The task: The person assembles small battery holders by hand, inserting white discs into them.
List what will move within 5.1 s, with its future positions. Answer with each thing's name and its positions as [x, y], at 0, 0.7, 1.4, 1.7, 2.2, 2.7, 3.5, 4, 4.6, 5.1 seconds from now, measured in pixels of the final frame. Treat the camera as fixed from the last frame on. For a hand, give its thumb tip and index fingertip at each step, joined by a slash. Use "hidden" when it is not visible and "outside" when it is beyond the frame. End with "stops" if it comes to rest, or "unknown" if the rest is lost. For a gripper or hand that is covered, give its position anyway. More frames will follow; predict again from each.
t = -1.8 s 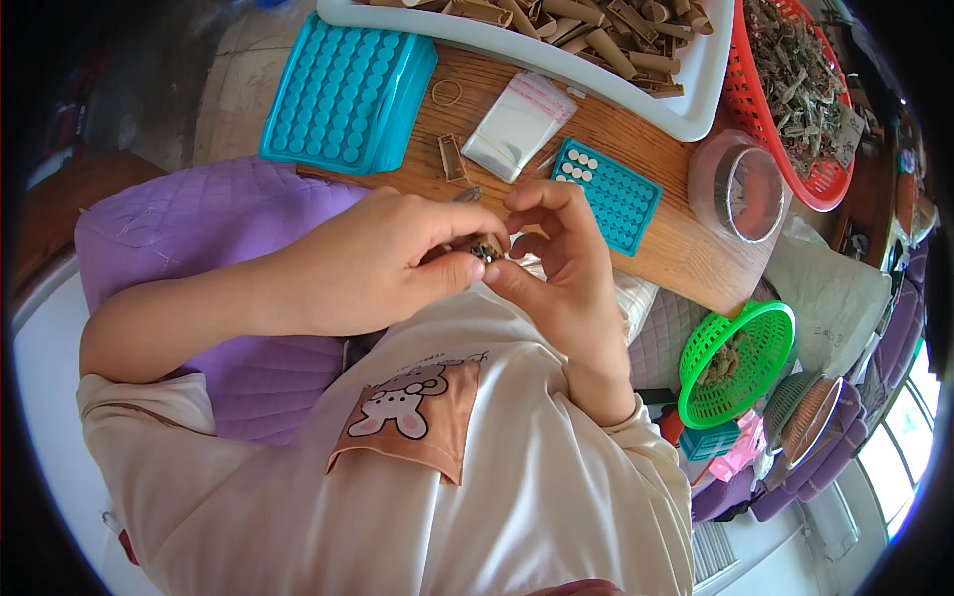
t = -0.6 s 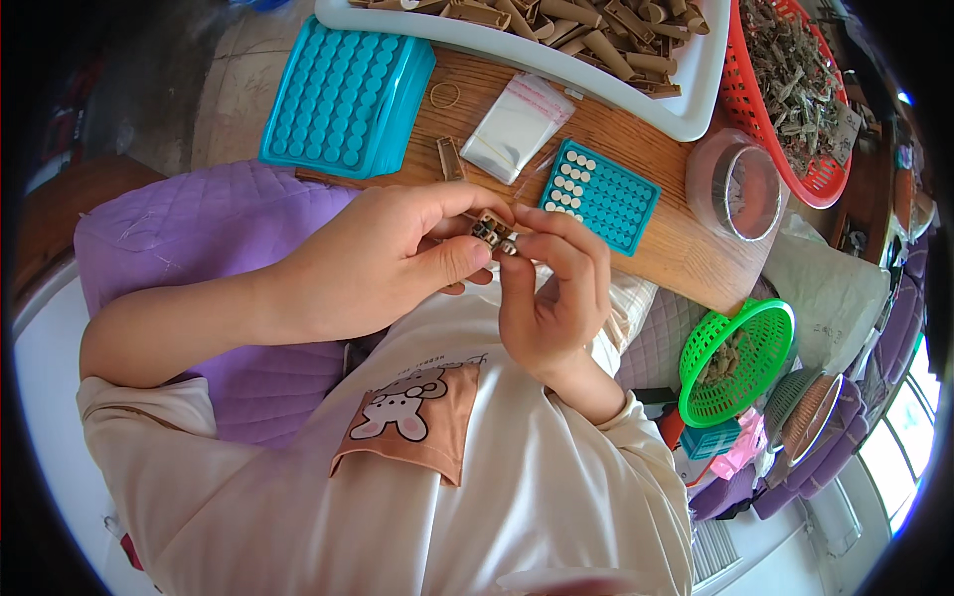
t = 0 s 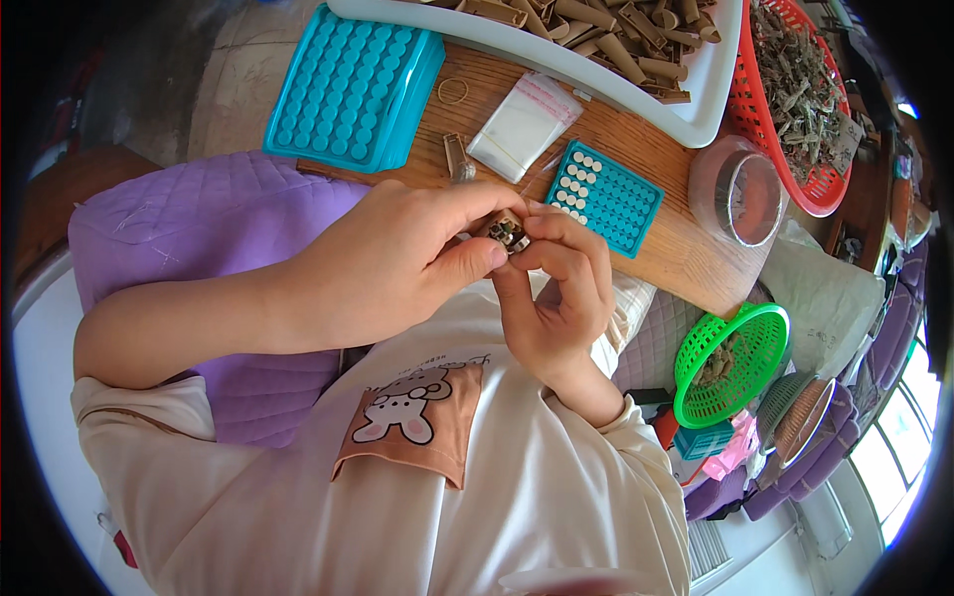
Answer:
brown plastic battery holder shell: [504, 232] [510, 243] [502, 284] [509, 280] [521, 266] [529, 269] [522, 268] [507, 299] [486, 335] [475, 342]
white button cell disc: [519, 244] [525, 258] [525, 251] [519, 253] [664, 250] [541, 281] hidden hidden hidden hidden
left hand: [494, 252]/[510, 217] [505, 268]/[527, 236] [494, 292]/[508, 262] [513, 287]/[529, 283] [522, 273]/[539, 278] [534, 282]/[545, 258] [521, 273]/[530, 281] [511, 305]/[519, 309] [488, 347]/[494, 345] [474, 355]/[487, 352]
right hand: [493, 253]/[519, 252] [513, 262]/[534, 248] [517, 262]/[514, 250] [525, 250]/[522, 235] [665, 253]/[672, 242] [543, 283]/[570, 283] [631, 275]/[613, 271] [641, 254]/[625, 254] [576, 264]/[576, 258] [583, 260]/[583, 253]

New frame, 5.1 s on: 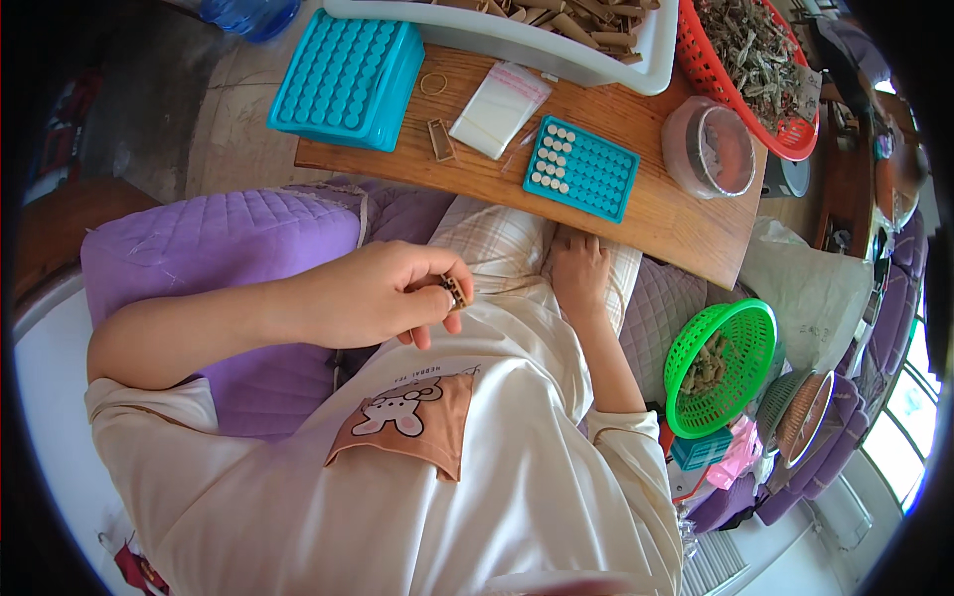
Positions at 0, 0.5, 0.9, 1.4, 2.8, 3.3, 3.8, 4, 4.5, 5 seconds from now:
brown plastic battery holder shell: [450, 292] [452, 281] [455, 271] [453, 263] [475, 137] [485, 162] [481, 163] [466, 172] [472, 208] [482, 161]
white button cell disc: hidden hidden hidden hidden hidden [541, 167] [491, 171] hidden hidden hidden
left hand: [449, 304]/[464, 306] [456, 287]/[468, 296] [458, 276]/[473, 282] [451, 268]/[472, 272] [481, 142]/[494, 130] [498, 167]/[506, 153] [485, 175]/[500, 155] [471, 186]/[486, 173] [467, 231]/[483, 226] [488, 163]/[509, 161]
right hand: [565, 254]/[564, 248] [572, 253]/[571, 238] [570, 259]/[565, 254] [566, 216]/[554, 218] [555, 245]/[535, 239] [547, 171]/[546, 160] [492, 170]/[504, 163] [480, 192]/[494, 177] [455, 180]/[465, 151] [475, 128]/[477, 107]

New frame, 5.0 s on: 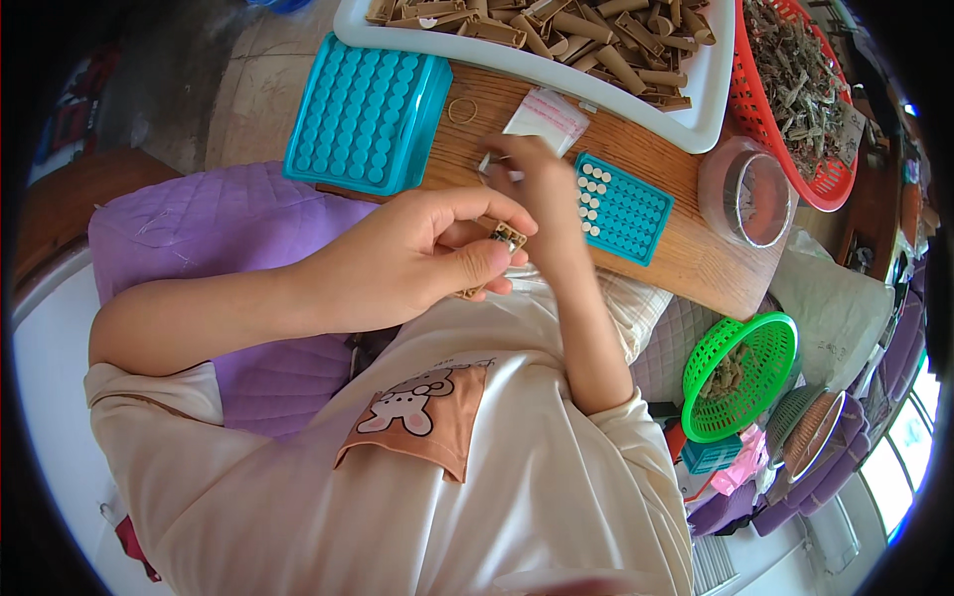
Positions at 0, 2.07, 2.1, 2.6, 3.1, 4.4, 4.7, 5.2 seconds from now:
brown plastic battery holder shell: [504, 241] [495, 242] [501, 246] [501, 247] [493, 268] [488, 239] [476, 246] [510, 238]
brown plastic cover half: hidden [499, 238] [500, 242] [497, 245] [494, 267] [493, 238] [479, 246] [513, 239]
small metal screw: hidden hidden hidden hidden hidden [516, 214] [497, 224] [521, 232]
left hand: [508, 253]/[531, 235] [518, 225]/[528, 204] [514, 231]/[524, 208] [516, 240]/[527, 212] [510, 258]/[520, 238] [491, 187]/[518, 199] [479, 202]/[501, 207] [508, 265]/[521, 225]
right hand: [500, 165]/[503, 143] [486, 278]/[484, 266] [502, 286]/[497, 269] [749, 181]/[753, 168] [771, 196]/[764, 180] [527, 216]/[536, 209] [503, 227]/[505, 221] [588, 246]/[573, 237]

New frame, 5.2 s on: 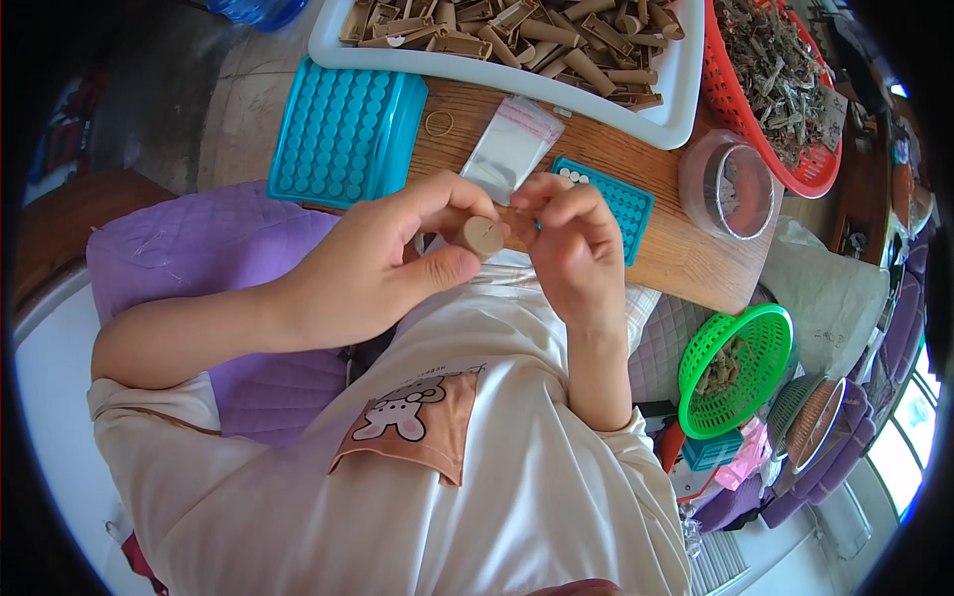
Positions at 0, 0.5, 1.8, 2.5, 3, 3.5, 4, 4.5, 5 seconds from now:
brown plastic battery holder shell: [480, 235] [510, 284] [580, 232] [537, 250] hidden hidden hidden hidden hidden
brown plastic cover half: [487, 238] [520, 297] [588, 245] [547, 253] hidden hidden hidden hidden hidden
brown plastic battery holder shell: hidden hidden hidden hidden hidden hidden outside [637, 80] [432, 242]
left hand: [478, 262]/[491, 222] [469, 324]/[480, 328] [540, 334]/[512, 217] [540, 304]/[452, 271] [475, 294]/[451, 254] [435, 302]/[431, 299] [455, 291]/[452, 283] [505, 248]/[513, 162] [458, 185]/[472, 178]
right hand: [559, 240]/[544, 232] [579, 276]/[486, 249] [641, 253]/[593, 200] [590, 261]/[532, 219] [763, 325]/[758, 317] [692, 109]/[695, 88] outside [633, 95]/[640, 54] [639, 34]/[655, 28]

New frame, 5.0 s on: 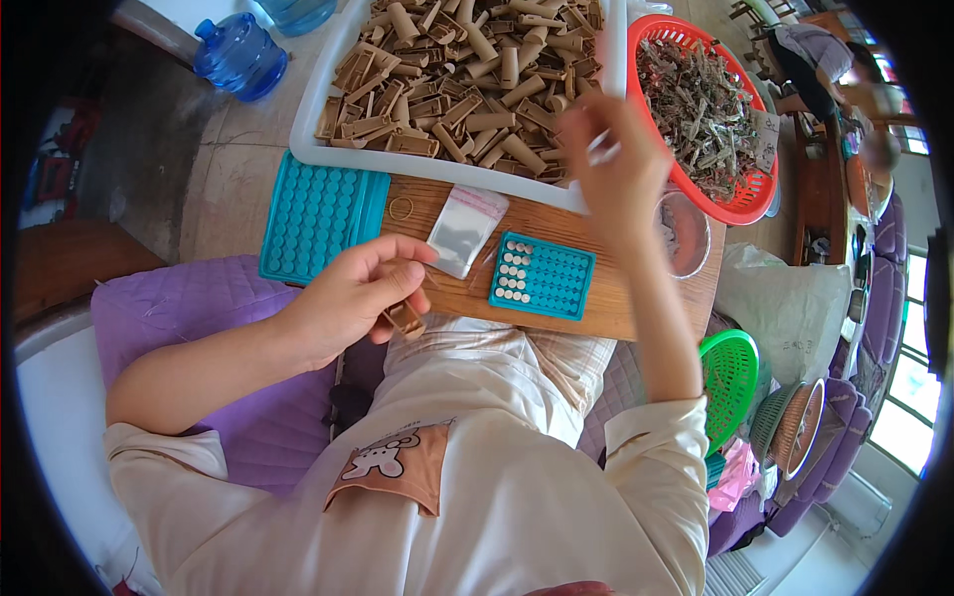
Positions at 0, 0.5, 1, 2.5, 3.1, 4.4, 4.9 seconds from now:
brown plastic battery holder shell: [401, 316] [413, 294] [408, 309] [388, 295] [381, 292] [415, 260] [416, 259]
wired light module with spring: hidden hidden [826, 106] [442, 301] [467, 307] [421, 262] [418, 258]
left hand: [420, 269]/[432, 260] [447, 307]/[447, 283] [441, 317]/[447, 302] [435, 314]/[421, 279] [390, 259]/[432, 269] [406, 266]/[428, 215] [402, 240]/[429, 211]
right hand: [568, 119]/[582, 111] [702, 78]/[705, 73] [841, 133]/[839, 113] [444, 328]/[453, 291] [459, 324]/[484, 291] [430, 299]/[449, 296] [434, 291]/[461, 249]

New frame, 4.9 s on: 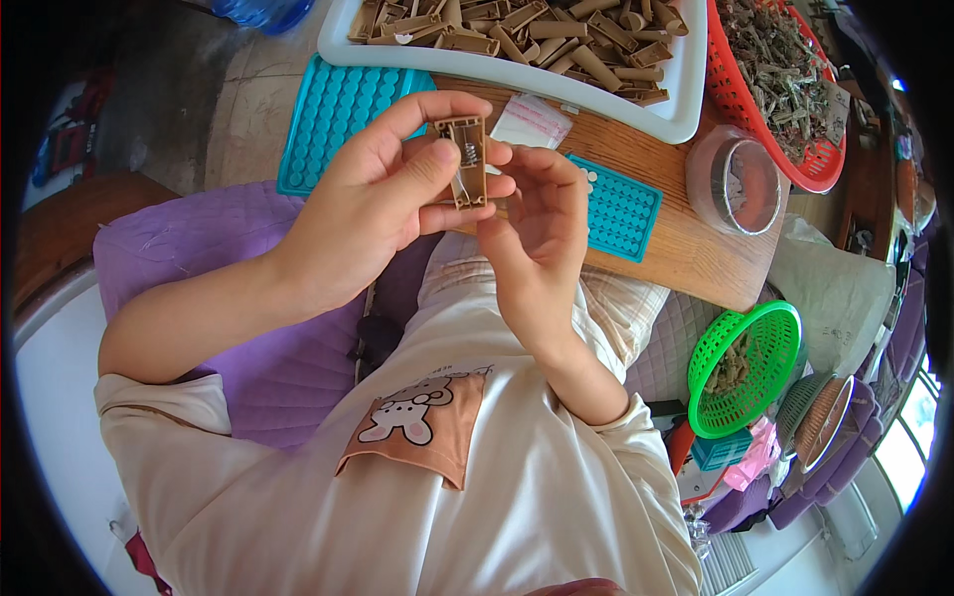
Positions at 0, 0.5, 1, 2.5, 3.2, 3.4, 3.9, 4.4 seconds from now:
brown plastic battery holder shell: [464, 161] [492, 202] [483, 236] [470, 241] [490, 240] [491, 248] [477, 246] [482, 245]
wired light module with spring: [467, 159] [483, 215] [486, 214] [476, 222] hidden hidden hidden hidden
white button cell disc: hidden hidden [592, 173] [477, 232] hidden hidden hidden hidden
white button cell disc: hidden hidden [585, 229] [586, 231] [505, 243] [506, 256] [479, 249] hidden
left hand: [447, 134]/[480, 107] [486, 237]/[501, 187] [488, 224]/[509, 199] [472, 234]/[500, 229] [490, 254]/[507, 225] [486, 263]/[504, 236] [471, 252]/[499, 247] [480, 252]/[503, 243]
right hand: [482, 206]/[517, 157] [478, 212]/[502, 162] [605, 178]/[604, 166] [598, 235]/[604, 221] [503, 250]/[516, 245] [501, 257]/[518, 254] [572, 216]/[577, 192] [598, 194]/[604, 187]

